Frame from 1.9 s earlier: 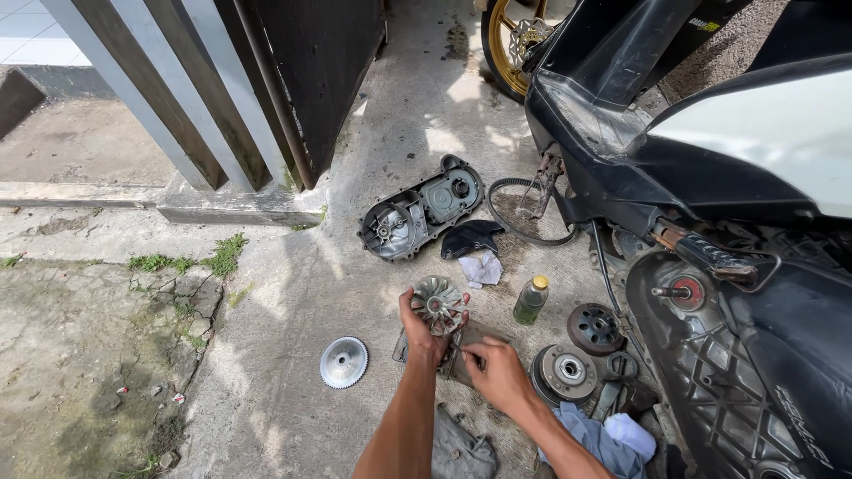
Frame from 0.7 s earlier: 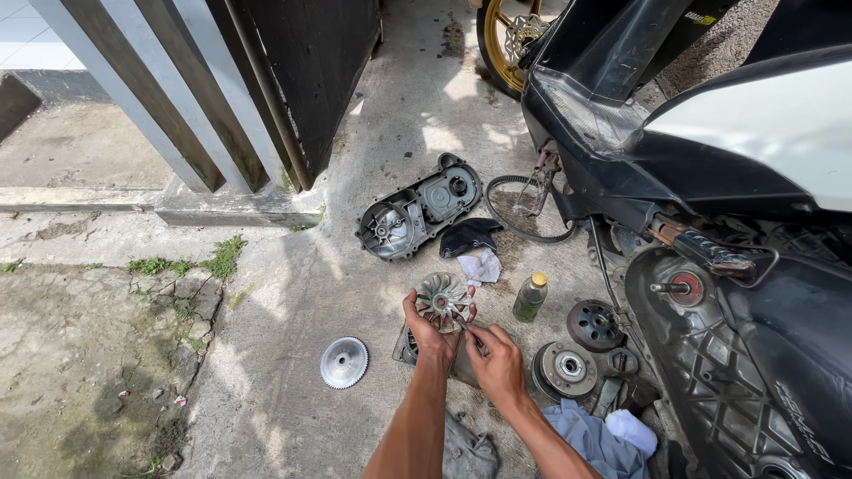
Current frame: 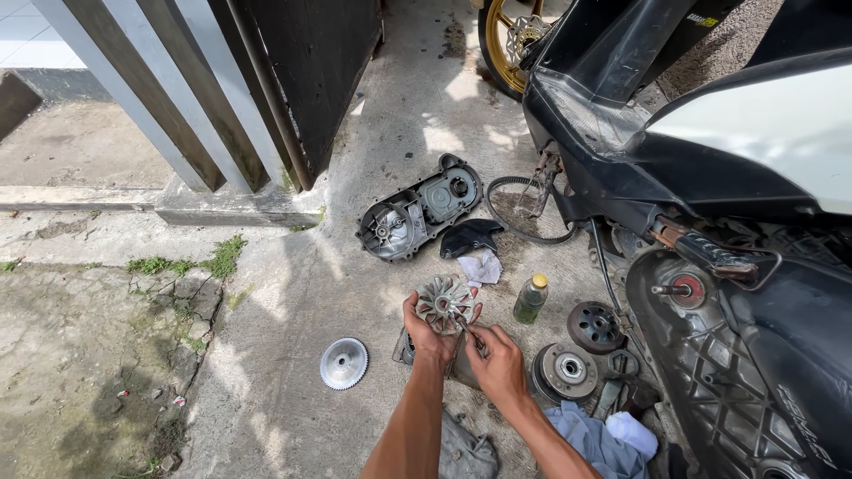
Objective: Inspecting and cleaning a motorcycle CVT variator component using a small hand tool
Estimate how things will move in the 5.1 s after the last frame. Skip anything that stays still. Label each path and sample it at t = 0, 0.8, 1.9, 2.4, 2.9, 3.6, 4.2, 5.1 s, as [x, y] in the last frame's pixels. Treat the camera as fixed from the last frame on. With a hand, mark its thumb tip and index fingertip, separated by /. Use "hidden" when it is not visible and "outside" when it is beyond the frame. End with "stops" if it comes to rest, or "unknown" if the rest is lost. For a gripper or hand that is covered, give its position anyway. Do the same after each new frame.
small thin hand tool: [473, 334] [480, 334] [478, 343] [474, 341] [463, 349] [467, 342] stops

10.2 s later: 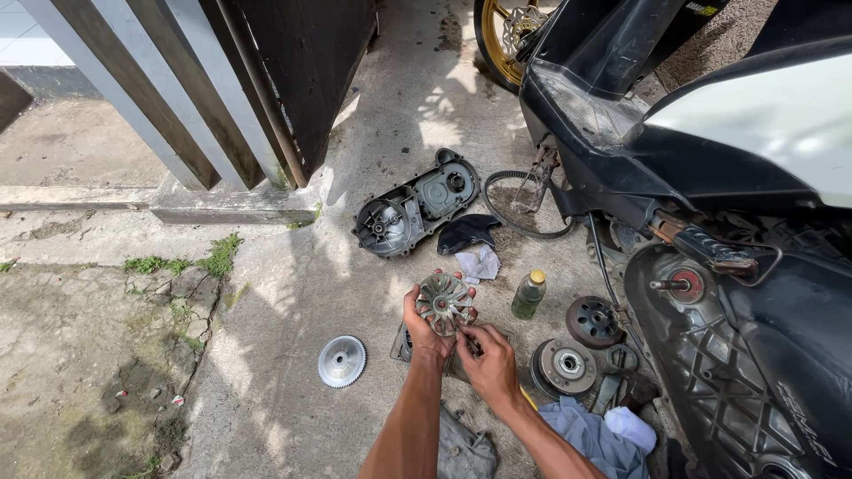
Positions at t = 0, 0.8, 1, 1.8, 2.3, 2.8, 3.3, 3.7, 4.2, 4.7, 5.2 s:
small thin hand tool: [467, 338] [469, 335] [470, 336] [474, 333] [472, 334] [482, 327] [467, 335] stops
right hand: [461, 341]/[461, 331] [463, 335]/[464, 325] [464, 338]/[464, 326] [468, 335]/[470, 325] [465, 336]/[468, 326] [477, 329]/[479, 319] [463, 338]/[463, 327] stops

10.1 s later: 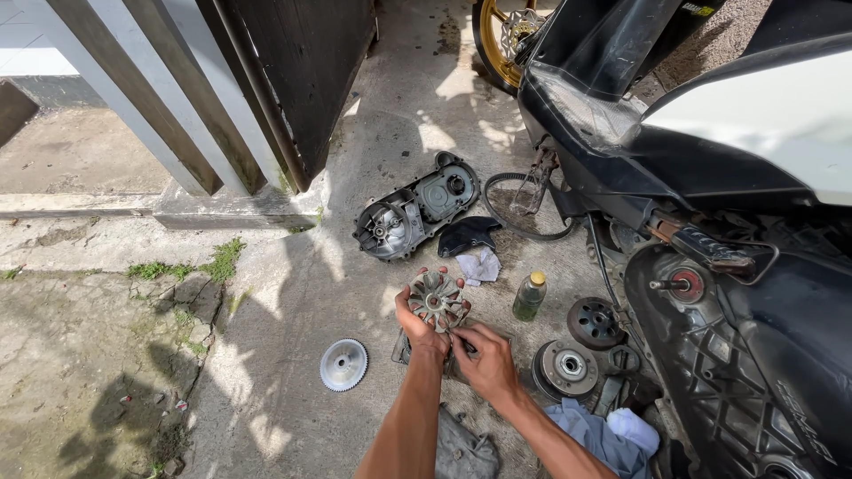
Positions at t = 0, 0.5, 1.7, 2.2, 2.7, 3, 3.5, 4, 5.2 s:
finned metal variator pulley: [435, 301] [434, 302] [433, 298] [439, 300] [445, 294] [421, 311] [422, 325] [432, 325] [431, 329]
small thin hand tool: [461, 339] [467, 330] [479, 327] [474, 326] [486, 328] [494, 352] [493, 356] [454, 356] [443, 360]
left hand: [408, 288]/[423, 268] [406, 289]/[421, 268] [405, 284]/[425, 263] [410, 285]/[430, 264] [413, 280]/[438, 259] [389, 286]/[424, 285] [391, 300]/[425, 298] [403, 305]/[432, 295] [403, 310]/[433, 300]
right hand: [456, 342]/[453, 329] [462, 331]/[461, 321] [473, 331]/[472, 321] [468, 328]/[470, 318] [479, 332]/[483, 327] [503, 359]/[500, 353] [495, 380]/[493, 377] [453, 366]/[451, 350] [446, 375]/[442, 362]

